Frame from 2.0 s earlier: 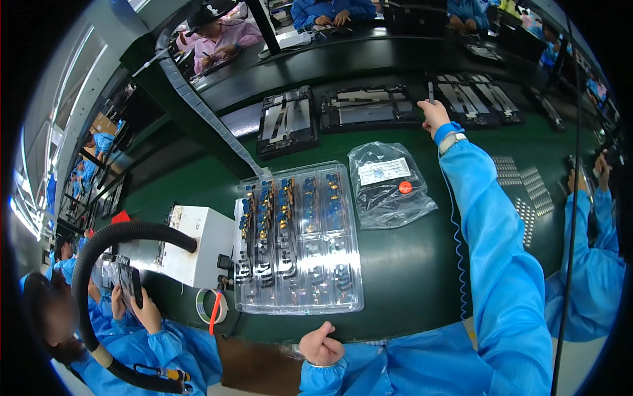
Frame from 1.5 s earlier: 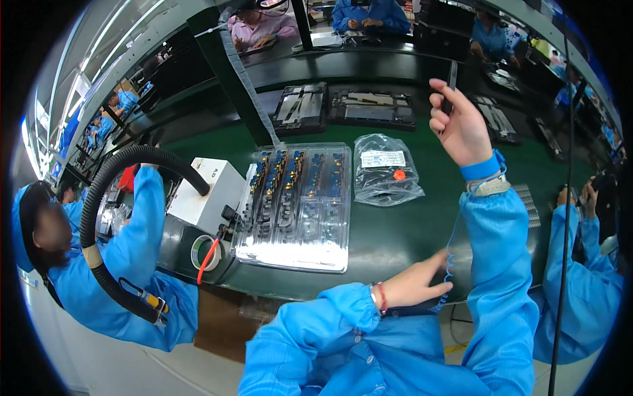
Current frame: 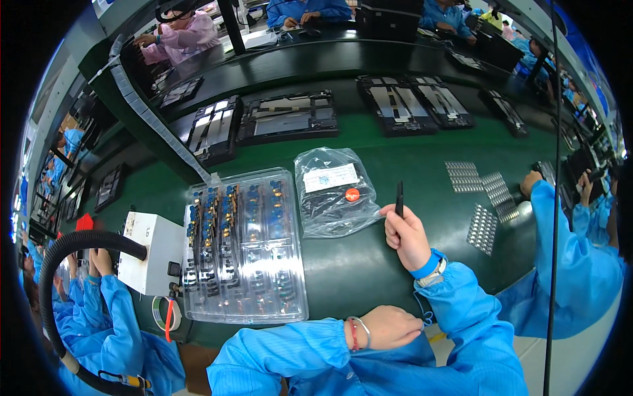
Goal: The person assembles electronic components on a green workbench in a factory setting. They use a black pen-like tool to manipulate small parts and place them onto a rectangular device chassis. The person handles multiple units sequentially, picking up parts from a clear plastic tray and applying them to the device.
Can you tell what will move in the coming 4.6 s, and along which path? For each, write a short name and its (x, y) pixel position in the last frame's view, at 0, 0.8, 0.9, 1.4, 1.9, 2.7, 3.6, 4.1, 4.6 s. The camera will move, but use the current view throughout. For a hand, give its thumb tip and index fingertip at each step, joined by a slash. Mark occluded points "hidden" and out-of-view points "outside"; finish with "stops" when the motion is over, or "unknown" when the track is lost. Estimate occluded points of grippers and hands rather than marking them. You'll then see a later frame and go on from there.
black tweezers: (400, 200) (399, 204) (398, 203) (404, 202) (402, 203) hidden hidden (480, 282) (432, 322)
tablet chassis with silver plates: (440, 102) (440, 102) (440, 102) (440, 102) (440, 102) (412, 96) (413, 199) (401, 320) (393, 295)
left hand: (415, 334)/(415, 330) (415, 334)/(414, 329) (415, 334)/(414, 329) (416, 334)/(414, 328) (415, 335)/(413, 330) (411, 320)/(433, 292) (401, 303)/(387, 256) (364, 339)/(360, 287) (329, 365)/(325, 353)
right hand: (390, 213)/(382, 210) (394, 210)/(383, 211) (393, 211)/(383, 212) (401, 208)/(388, 207) (403, 209)/(390, 209) (426, 113)/(427, 117) (462, 252)/(456, 239) (488, 273)/(452, 267) (426, 308)/(425, 315)

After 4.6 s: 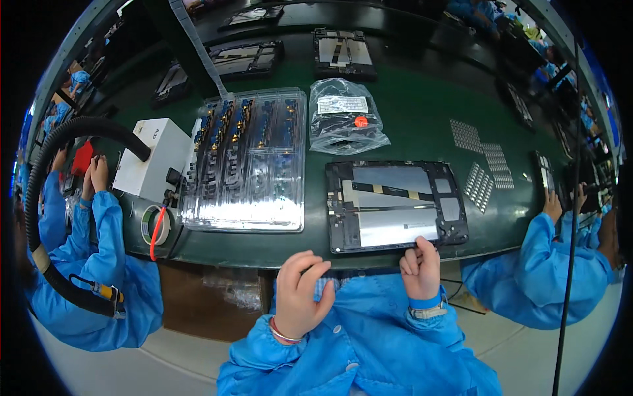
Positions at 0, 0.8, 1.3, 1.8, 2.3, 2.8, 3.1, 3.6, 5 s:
black tweezers: (427, 253) (457, 215) (452, 245) (478, 244) (374, 142) (374, 145) (371, 146) (458, 215) (422, 146)
tablet chassis with silver plates: (396, 205) (389, 204) (378, 205) (373, 205) (372, 214) (376, 218) (371, 215) (373, 204) (373, 204)
small black plastic part: hidden hidden hidden hidden hidden hidden (337, 146) (419, 211) (386, 154)
left hand: (323, 282)/(322, 263) (353, 254)/(323, 204) (343, 262)/(323, 221) (350, 288)/(353, 259) (390, 287)/(411, 273) (394, 291)/(411, 275) (394, 291)/(412, 276) (395, 289)/(410, 271) (341, 212)/(344, 196)
right hand: (422, 238)/(421, 244) (450, 216)/(454, 203) (435, 247)/(447, 214) (460, 228)/(452, 221) (355, 149)/(353, 137) (356, 151)/(354, 140) (354, 152)/(353, 142) (438, 220)/(435, 204) (399, 156)/(395, 149)

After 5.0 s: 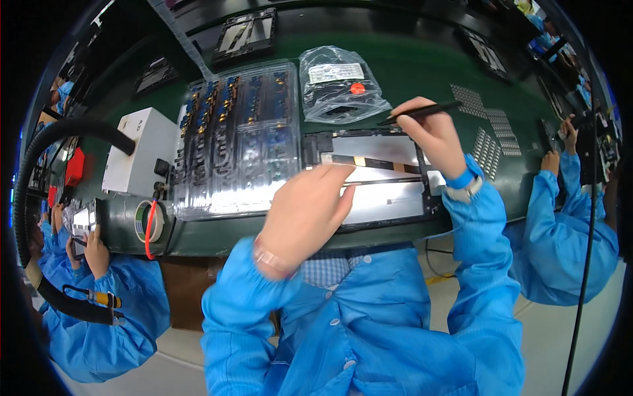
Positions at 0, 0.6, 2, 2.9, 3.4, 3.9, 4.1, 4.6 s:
black tweezers: (423, 111) (409, 129) (471, 193) (427, 258) (422, 241) (403, 220) (399, 239) (386, 269)
flex cable with small circuit board: hidden hidden hidden hidden (180, 121) (367, 239) (349, 198) (365, 211)
small black plastic part: (384, 122) (372, 138) hidden hidden hidden hidden hidden hidden
left hand: (339, 188)/(341, 171) (361, 148)/(367, 133) (237, 136)/(238, 124) (207, 117)/(211, 111) (184, 126)/(180, 113) (361, 258)/(365, 254) (360, 238)/(358, 230) (346, 243)/(351, 230)
right hand: (398, 123)/(393, 116) (391, 136)/(387, 130) (457, 194)/(454, 193) (406, 255)/(401, 256) (399, 247)/(389, 249) (366, 224)/(355, 209) (362, 236)/(355, 223) (360, 245)/(360, 230)

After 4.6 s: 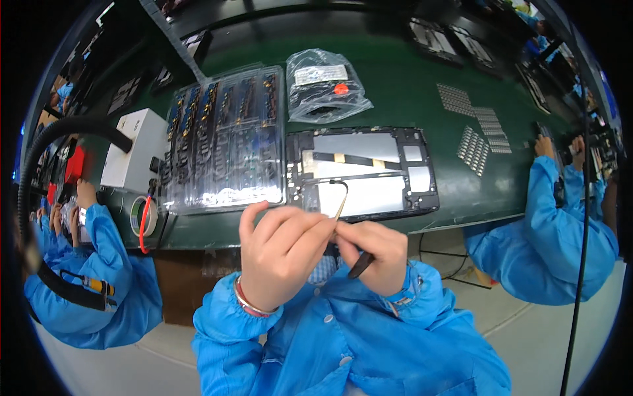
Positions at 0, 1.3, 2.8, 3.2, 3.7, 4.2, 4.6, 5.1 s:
black tweezers: (362, 263) (348, 277) (385, 267) (402, 278) (416, 244) (463, 168) (371, 146) (369, 162)
flex cable with small circuit board: (341, 205) (308, 256) (317, 246) (345, 254) (363, 240) (429, 155) (355, 131) (355, 135)
left hand: (322, 236)/(326, 224) (285, 245)/(282, 227) (268, 199)/(264, 192) (220, 96)/(217, 97) (263, 174)/(262, 154) (281, 201)/(287, 174) (342, 148)/(340, 108) (345, 150)/(338, 107)
right hand: (337, 239)/(336, 224) (318, 277)/(311, 267) (335, 252)/(337, 241) (356, 263)/(359, 253) (380, 242)/(382, 234) (440, 161)/(440, 151) (370, 137)/(366, 129) (370, 150)/(366, 137)

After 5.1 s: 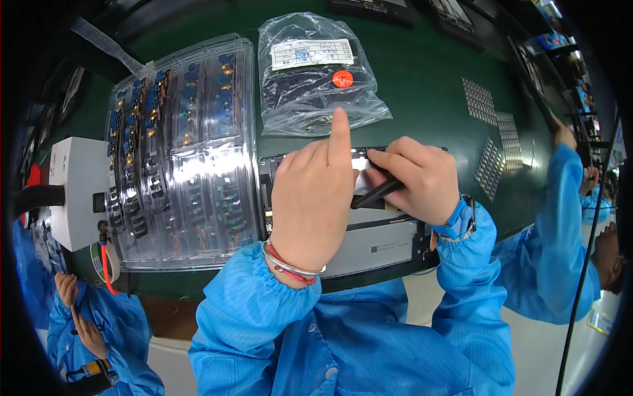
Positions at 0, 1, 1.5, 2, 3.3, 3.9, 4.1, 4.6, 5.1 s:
black tweezers: (376, 193) (467, 161) (449, 169) (444, 159) (372, 189) (370, 207) (383, 199) (422, 193) (412, 179)
tablet chassis with silver plates: (358, 213) (363, 209) (365, 206) (364, 207) (357, 209) (351, 225) (354, 229) (376, 233) (436, 286)
flex cable with small circuit board: (362, 153) (411, 153) (409, 152) (407, 152) hidden hidden hidden hidden hidden
left hand: (346, 174)/(341, 113) (348, 195)/(371, 161) (352, 183)/(367, 164) (373, 184)/(374, 177) (337, 320)/(366, 316) (331, 298)/(345, 284) (341, 291)/(350, 286) (397, 290)/(394, 265) (405, 317)/(459, 311)
right hand: (378, 174)/(376, 157) (448, 153)/(446, 141) (441, 169)/(444, 144) (438, 163)/(440, 143) (402, 176)/(375, 144) (397, 189)/(378, 165) (403, 194)/(382, 172) (435, 196)/(413, 160) (467, 231)/(509, 188)

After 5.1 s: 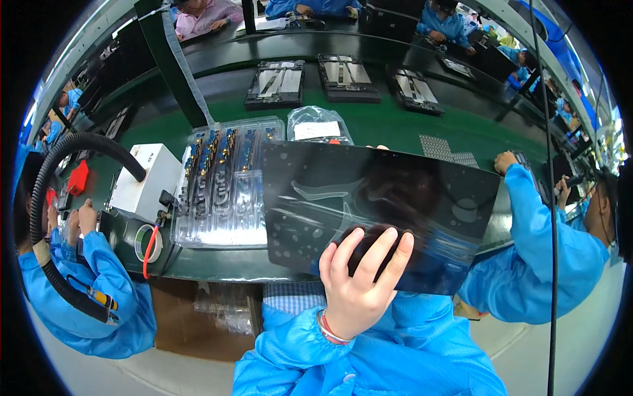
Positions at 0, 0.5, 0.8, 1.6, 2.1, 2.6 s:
black tweezers: (374, 194) (371, 191) (369, 190) (428, 231) (455, 244) hidden
tablet chassis with silver plates: (376, 216) (426, 215) (354, 216) (352, 222) (360, 223) (417, 93)
black foam pad: (323, 188) (323, 188) (323, 188) (348, 214) (362, 229) (407, 109)
left hand: (378, 275)/(405, 242) (399, 264)/(406, 226) (376, 239)/(378, 225) (309, 288)/(291, 249) (338, 267)/(324, 239) (381, 193)/(385, 174)
right hand: (383, 183)/(382, 147) (404, 171)/(393, 138) (379, 191)/(358, 172) (422, 231)/(426, 216) (433, 236)/(438, 224) (440, 109)/(440, 116)

